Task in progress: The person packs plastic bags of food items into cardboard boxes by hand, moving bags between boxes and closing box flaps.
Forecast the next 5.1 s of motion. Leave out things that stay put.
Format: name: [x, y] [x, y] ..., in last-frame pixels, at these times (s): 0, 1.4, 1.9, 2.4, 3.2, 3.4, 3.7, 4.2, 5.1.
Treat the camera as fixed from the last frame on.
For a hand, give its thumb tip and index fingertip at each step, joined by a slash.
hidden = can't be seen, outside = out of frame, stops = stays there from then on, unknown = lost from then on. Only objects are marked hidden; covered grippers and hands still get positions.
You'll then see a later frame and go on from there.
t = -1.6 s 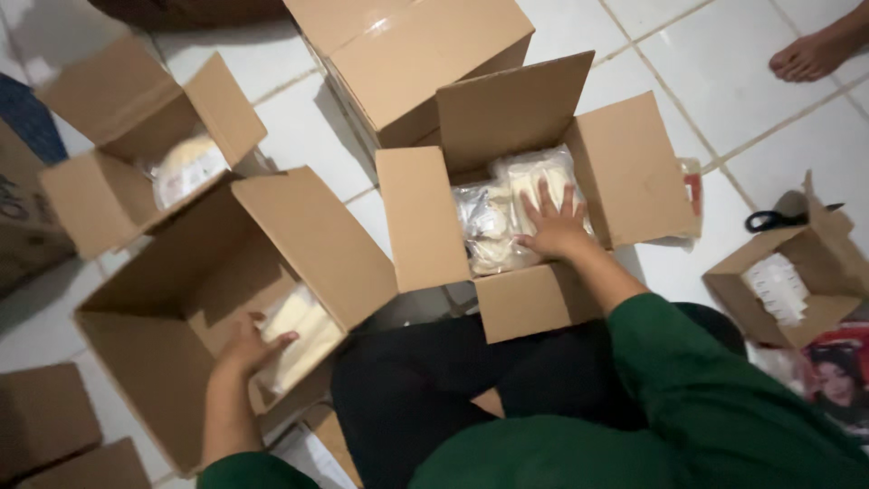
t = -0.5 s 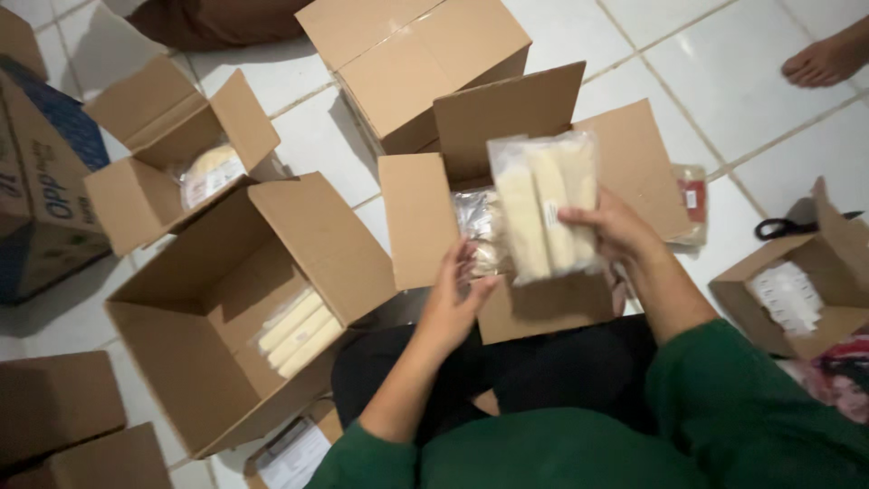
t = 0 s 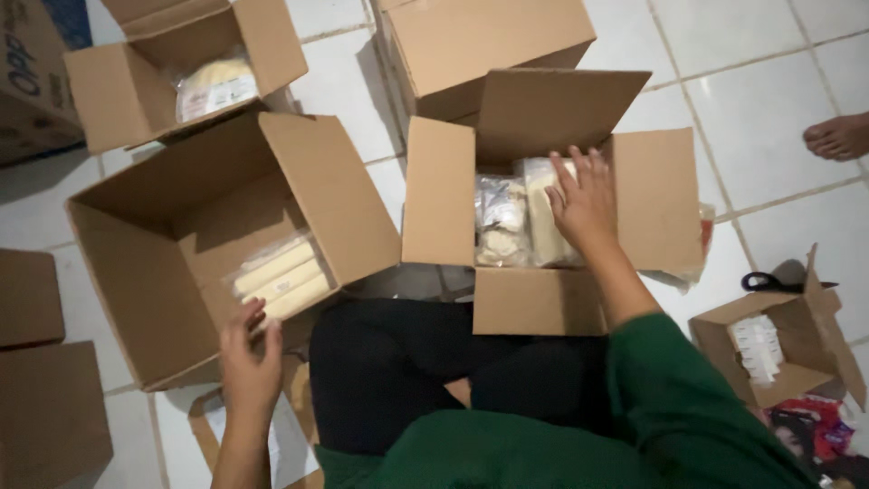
clear bag of pale rolls: [281, 278] [281, 278] [281, 278] [281, 278] [281, 278] [281, 278] [295, 280] [281, 294] [458, 254]
clear bag of dumplings: [501, 221] [501, 221] [495, 212] [501, 220] [480, 174] [482, 168] [491, 154] stops
left hand: [279, 320]/[264, 300] [265, 303]/[265, 293] [262, 301]/[263, 290] [263, 302]/[264, 292] [258, 305]/[262, 296] [257, 303]/[259, 294] [282, 285]/[268, 273] [292, 310]/[274, 274] [400, 294]/[375, 253]
right hand: [547, 199]/[559, 161] [530, 210]/[548, 176] [486, 228]/[506, 194] [493, 185]/[506, 177] [499, 158]/[505, 150] [514, 160]/[516, 148] [562, 182]/[555, 166] [570, 249]/[567, 236] [479, 253]/[483, 224]

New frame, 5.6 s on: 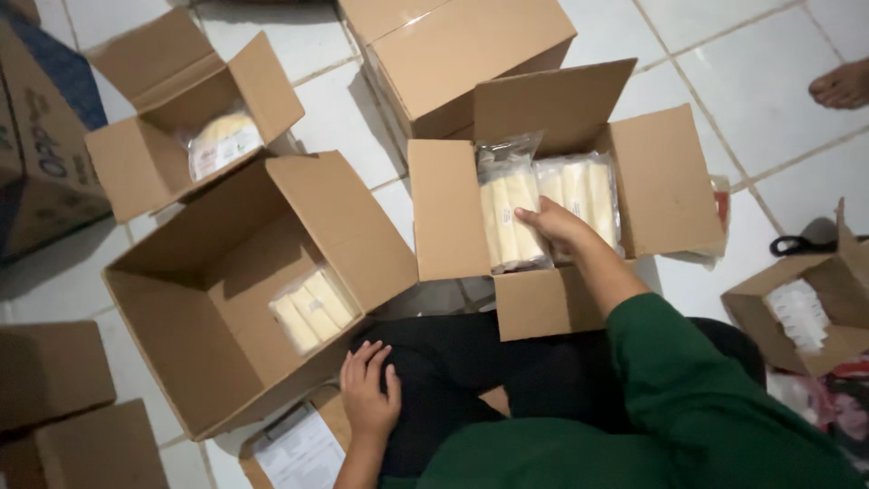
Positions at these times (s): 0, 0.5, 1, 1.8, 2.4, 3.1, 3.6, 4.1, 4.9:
small cardboard box: [550, 204] [550, 204] [550, 204] [550, 204] [535, 213] [519, 219] [522, 214] [550, 217] [550, 217]
clear bag of dumplings: [508, 152] [508, 152] [508, 152] [508, 152] [508, 152] [508, 152] [508, 152] [511, 170] [524, 232]
left hand: [389, 367]/[386, 350] [378, 371]/[377, 354] [380, 367]/[379, 351] [389, 361]/[386, 344] [412, 256]/[385, 233] [512, 272]/[504, 224] [418, 256]/[404, 248] [468, 170]/[470, 159] [500, 181]/[497, 167]
right hand: [513, 211]/[522, 205] [479, 238]/[491, 199] [514, 229]/[516, 200] [556, 203]/[569, 157] [617, 227]/[613, 211] [534, 274]/[542, 216] [629, 218]/[672, 186] [714, 238]/[758, 222] [524, 258]/[536, 233]

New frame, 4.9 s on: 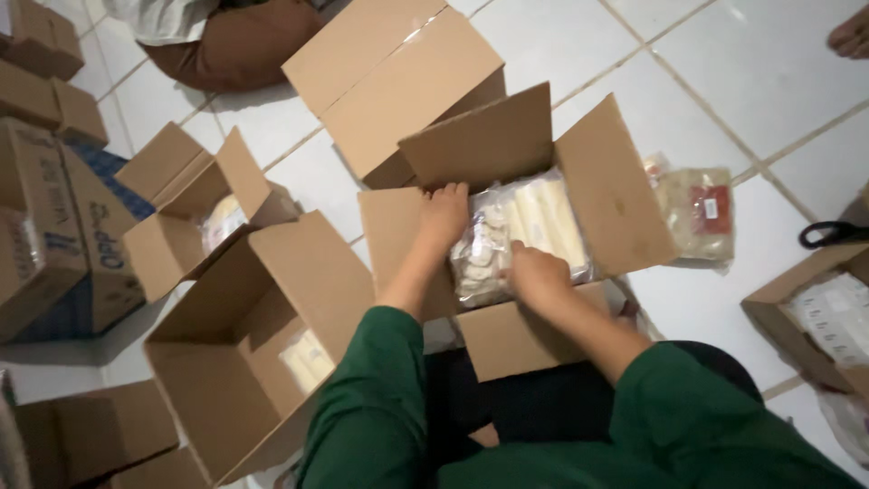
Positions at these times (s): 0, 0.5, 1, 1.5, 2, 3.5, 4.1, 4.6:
food bag with red label: [695, 213] [695, 213] [694, 221] [813, 138] [474, 162] [483, 165] [496, 145] [494, 141]
left hand: [468, 201]/[466, 187] [492, 189]/[483, 196] [508, 179]/[495, 184] [502, 175]/[487, 189] [476, 327]/[473, 298] [380, 397]/[379, 374] stops
right hand: [500, 275]/[515, 247] [642, 223]/[623, 198] [691, 234]/[716, 237] [810, 174]/[834, 147] [516, 157]/[498, 135] [475, 178]/[464, 167] [527, 157]/[520, 135] [529, 146]/[524, 119]

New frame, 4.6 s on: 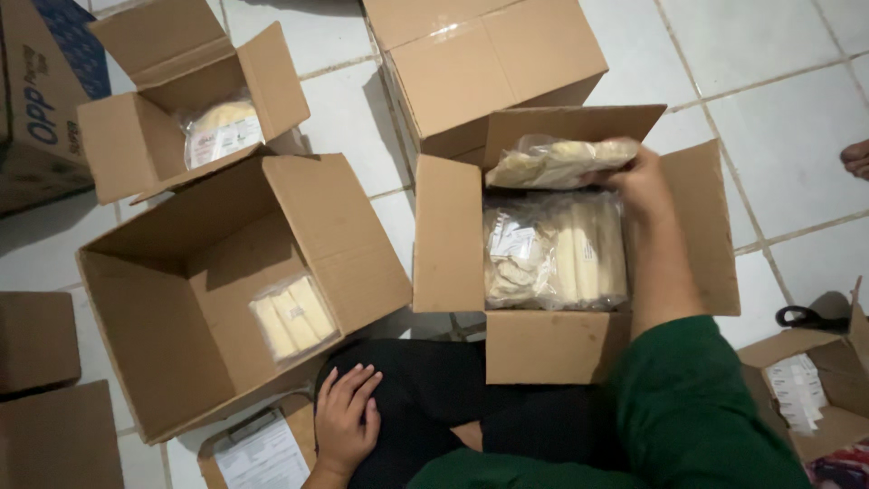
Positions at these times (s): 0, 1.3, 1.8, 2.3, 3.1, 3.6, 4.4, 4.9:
small cardboard box: [557, 244] [557, 244] [557, 244] [551, 245] [545, 263] [551, 255] [543, 253] [561, 250]
food bag with red label: [559, 163] hidden hidden [664, 269] [664, 269] [664, 269] [664, 269] hidden
left hand: [372, 400]/[377, 374] [388, 391]/[392, 369] [360, 407]/[364, 385] [508, 316]/[510, 287] [466, 246]/[435, 210] [550, 287]/[541, 241] [442, 281]/[436, 244] [527, 277]/[544, 253]

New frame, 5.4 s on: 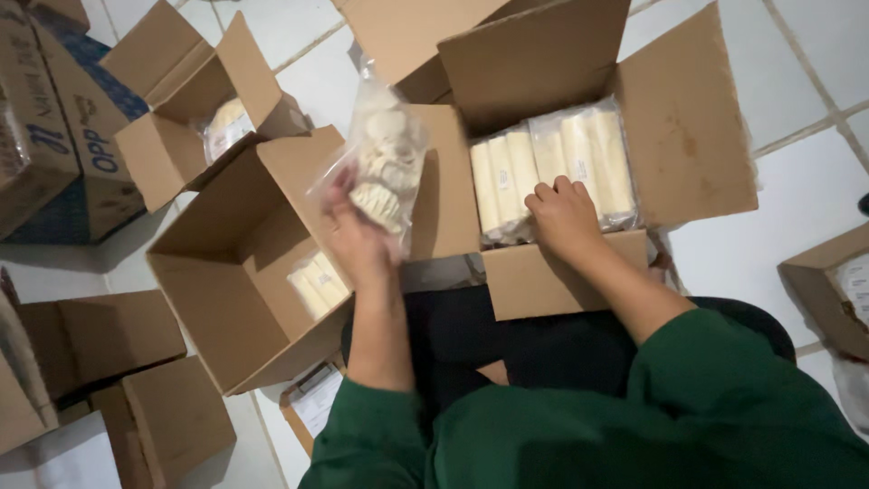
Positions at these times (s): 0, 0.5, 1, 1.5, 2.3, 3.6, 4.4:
small cardboard box: [554, 174] [554, 174] [554, 174] [554, 174] [554, 174] [544, 177] [523, 172]
clear bag of pale rolls: [504, 183] [649, 132] [711, 153] [516, 200] [518, 175] hidden hidden
clear bag of dumplings: [377, 170] [471, 134] [515, 190] hidden hidden hidden hidden
left hand: [332, 192]/[349, 170] [472, 197]/[478, 177] [547, 204]/[536, 160] [488, 303]/[491, 284] [552, 175]/[542, 140] [550, 197]/[541, 154] [514, 123]/[517, 98]
right hand: [539, 213]/[535, 208] [745, 100]/[751, 102] [786, 118]/[797, 132] [555, 243]/[546, 221] [601, 177]/[589, 143] [607, 199]/[612, 171] [550, 224]/[568, 187]

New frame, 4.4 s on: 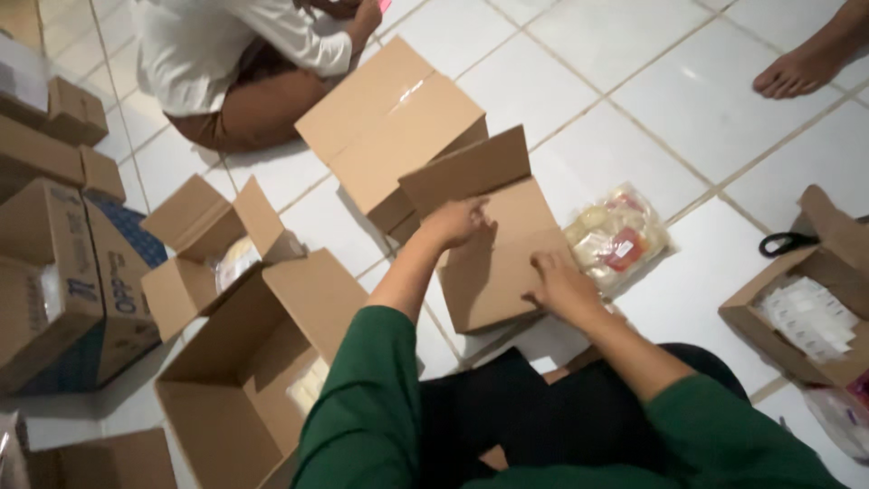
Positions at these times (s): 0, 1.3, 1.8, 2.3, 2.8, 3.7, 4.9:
small cardboard box: [496, 251] [514, 248] [514, 252] [519, 247] [525, 259] [517, 261] [510, 259]
food bag with red label: [614, 242] [650, 232] [658, 227] [647, 216] stops
left hand: [481, 213]/[483, 194] [525, 267]/[520, 235] [529, 274]/[521, 240] [475, 254]/[449, 243] [485, 260]/[459, 259] stops
right hand: [525, 292]/[536, 260] [604, 248]/[623, 207] [592, 228]/[618, 184] [542, 223]/[553, 206] [539, 235]/[561, 204] [503, 267]/[500, 235] [496, 269]/[492, 236]

